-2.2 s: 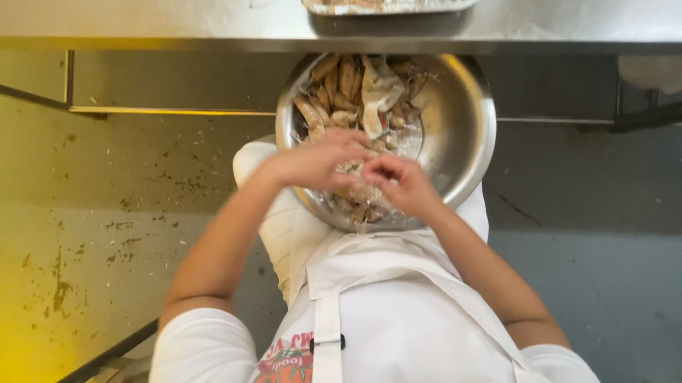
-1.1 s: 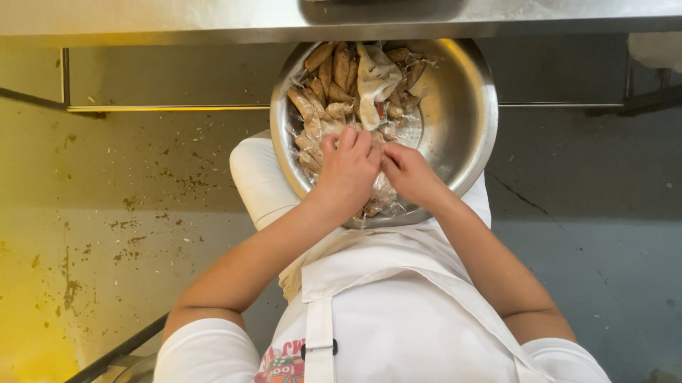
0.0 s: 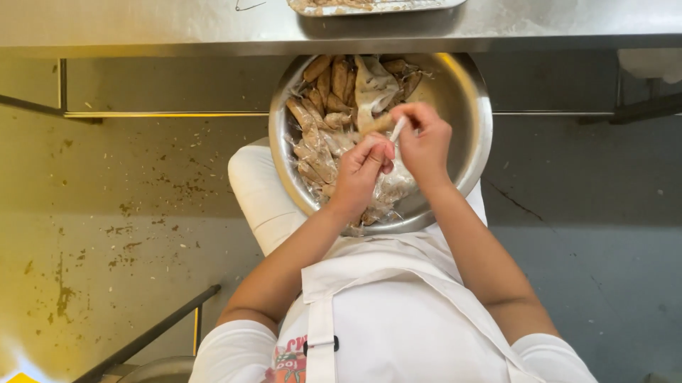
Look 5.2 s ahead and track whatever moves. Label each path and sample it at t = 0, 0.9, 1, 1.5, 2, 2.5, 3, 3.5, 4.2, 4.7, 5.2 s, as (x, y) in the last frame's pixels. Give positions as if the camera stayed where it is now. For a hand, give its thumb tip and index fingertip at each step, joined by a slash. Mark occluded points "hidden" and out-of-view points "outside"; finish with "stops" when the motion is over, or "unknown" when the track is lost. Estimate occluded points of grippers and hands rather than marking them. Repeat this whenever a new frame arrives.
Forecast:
crumpled white cloth: (374, 89) (374, 89) (374, 89) (374, 89) (374, 89) (374, 89) (374, 89) (374, 89) (399, 150) (382, 104) (370, 95)
plastic-wrapped sausage: (377, 126) (380, 154) (382, 145) (383, 134) (377, 142) (393, 156) (382, 171) (392, 157) (414, 154) (414, 135) hidden
left hand: (382, 140)/(394, 154) (263, 38)/(248, 5) (268, 51)/(268, 38) (364, 130)/(371, 132) outside (389, 157)/(389, 155) (381, 166)/(383, 162) (390, 152)/(392, 151) (396, 148)/(397, 125) (387, 103)/(382, 79) unknown
right hand: (394, 119)/(387, 121) (400, 138)/(398, 146) (403, 131)/(400, 137) (394, 123)/(392, 129) (400, 140)/(397, 137) (396, 154)/(394, 147) (385, 167)/(386, 163) (398, 154)/(398, 148) (413, 143)/(406, 141) (414, 120)/(407, 121) (342, 181)/(341, 180)

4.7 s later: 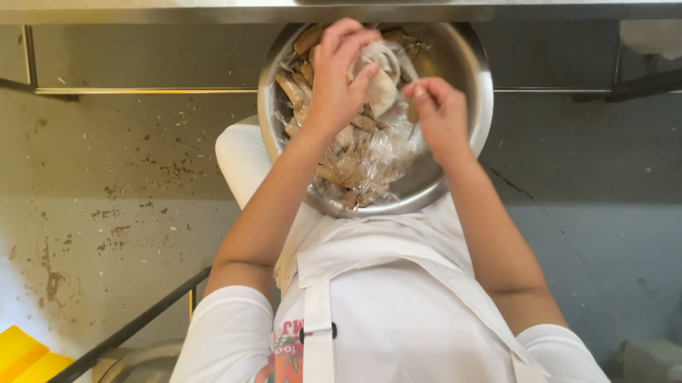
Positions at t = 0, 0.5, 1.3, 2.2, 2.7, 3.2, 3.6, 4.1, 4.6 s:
crumpled white cloth: (379, 77) (365, 66) stops
plastic-wrapped sausage: hidden hidden (360, 158) (367, 167) (379, 139) (504, 131) (443, 137) (360, 103) (377, 133)
right hand: (414, 94)/(406, 95) (336, 160)/(335, 159) (358, 133)/(349, 134) (369, 145)/(357, 147) (383, 140)/(379, 149) (513, 108)/(494, 119) (442, 125)/(432, 138) (388, 93)/(383, 98) (378, 130)/(379, 124)

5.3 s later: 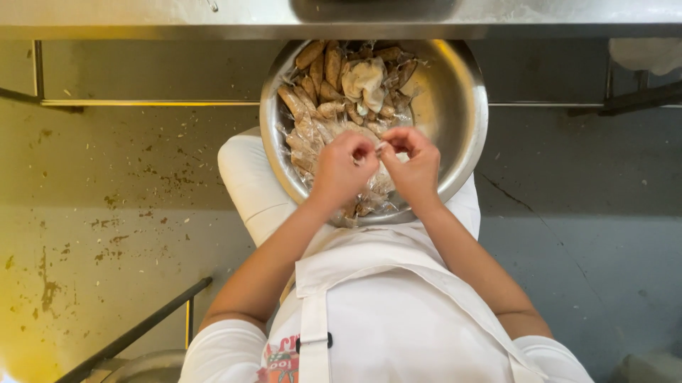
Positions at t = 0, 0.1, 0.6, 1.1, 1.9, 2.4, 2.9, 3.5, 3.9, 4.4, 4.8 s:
crumpled white cloth: (363, 82) (363, 82) (363, 82) (391, 146) (372, 84) stops
plastic-wrapped sausage: (380, 155) (371, 163) (397, 156) (403, 143) hidden hidden hidden hidden hidden hidden hidden
plastic-wrapped sausage: hidden hidden hidden hidden hidden (372, 168) (385, 181) (413, 149) (476, 137) (374, 112) (370, 160)
left hand: (377, 156)/(375, 154) (371, 155)/(370, 150) (391, 124)/(391, 121) (397, 119)/(400, 120) unknown
right hand: (381, 148)/(381, 137) (379, 148)/(385, 137) (393, 141)/(387, 138) (403, 130)/(401, 138) (377, 210)/(379, 204) (376, 144)/(365, 151) (378, 161)/(373, 170) (415, 143)/(411, 152) (472, 117)/(458, 125) (402, 102)/(399, 102) (376, 135)/(376, 136)

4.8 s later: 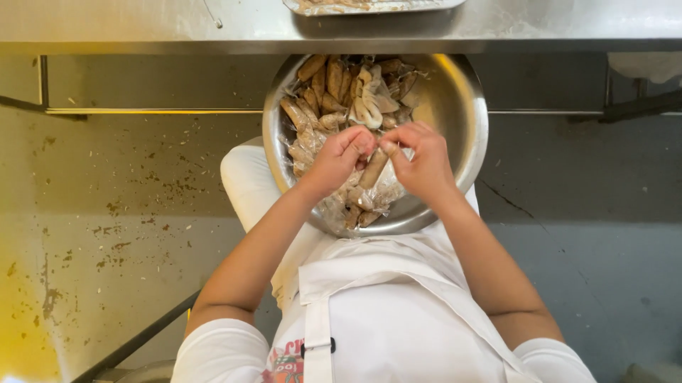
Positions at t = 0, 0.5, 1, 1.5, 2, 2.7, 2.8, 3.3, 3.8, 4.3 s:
crumpled white cloth: (371, 98) (371, 98) (371, 98) (371, 98) (371, 98) (371, 98) (371, 98) (398, 114) (428, 139) (420, 109)
plastic-wrapped sausage: (374, 169) (384, 152) (380, 136) (377, 138) (388, 158) (385, 165) (395, 159) (417, 163) (444, 145) hidden
left hand: (370, 132)/(370, 152) (231, 38)/(219, 3) (383, 135)/(382, 115) (261, 15)/(270, 13) (384, 154)/(384, 153) (384, 159)/(384, 157) (394, 154)/(393, 153) (390, 130)/(395, 112) (433, 118)/(434, 105) (304, 43)/(309, 63)
right hand: (380, 145)/(380, 145) (402, 134)/(399, 143) (395, 124)/(394, 130) (399, 127)/(396, 127) (390, 151)/(388, 148) (392, 161)/(388, 155) (399, 158)/(392, 151) (419, 137)/(410, 137) (440, 141)/(432, 139) (335, 156)/(325, 157)

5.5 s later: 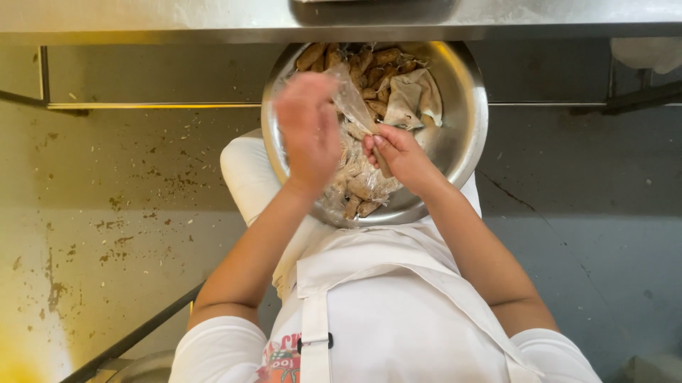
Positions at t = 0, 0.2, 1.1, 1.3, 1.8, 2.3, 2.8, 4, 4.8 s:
crumpled white cloth: (412, 99) (412, 99) (412, 99) (412, 99) (412, 99) (412, 99) (412, 99) (415, 123) (413, 118)
plastic-wrapped sausage: (382, 157) (386, 161) (427, 134) (387, 134) (377, 140) (380, 156) (402, 151) (414, 129) hidden
left hand: (331, 99)/(343, 82) (377, 148)/(381, 126) (323, 84)/(322, 35) (386, 130)/(396, 136) (382, 130)/(385, 124) (378, 154)/(376, 150) (400, 144)/(399, 142) (414, 151)/(422, 110) (335, 138)/(330, 134)
right hand: (375, 138)/(367, 146) (376, 141)/(373, 153) (417, 121)/(413, 123) (385, 114)/(385, 114) (384, 140)/(384, 132) (384, 148)/(386, 138) (403, 150)/(397, 142) (435, 121)/(429, 108) (357, 140)/(342, 146)

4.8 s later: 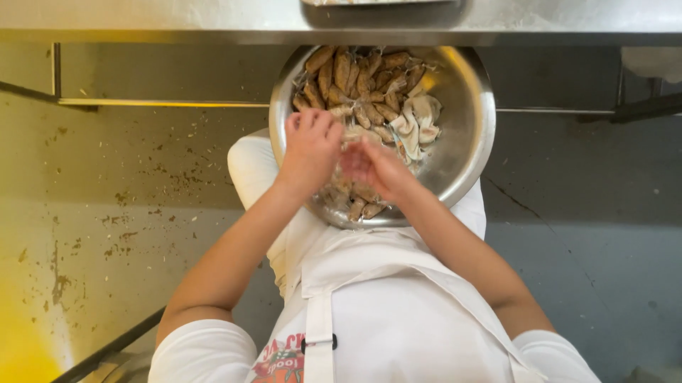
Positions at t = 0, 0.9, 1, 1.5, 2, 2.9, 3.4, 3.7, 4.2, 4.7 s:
crumpled white cloth: (417, 124) (417, 124) (417, 124) (417, 124) (417, 124) (417, 124) (417, 124) (417, 124) (417, 124) (420, 160)
plastic-wrapped sausage: hidden (377, 178) (383, 178) (401, 159) (436, 153) (380, 149) (385, 167) (385, 174) (443, 169) (436, 177)
left hand: (341, 139)/(337, 135) (338, 96)/(347, 97) (346, 116)/(350, 99) (389, 149)/(387, 147) (294, 26)/outside (379, 145)/(381, 136) (383, 161)/(383, 159) (385, 170)/(386, 163) (445, 130)/(447, 123) (437, 164)/(435, 149)
right hand: (363, 141)/(348, 147) (376, 159)/(369, 165) (376, 157)/(374, 168) (402, 157)/(408, 169) (438, 138)/(426, 149) (382, 150)/(382, 143) (390, 157)/(389, 148) (391, 166)/(394, 157) (452, 148)/(443, 148) (439, 157)/(434, 160)

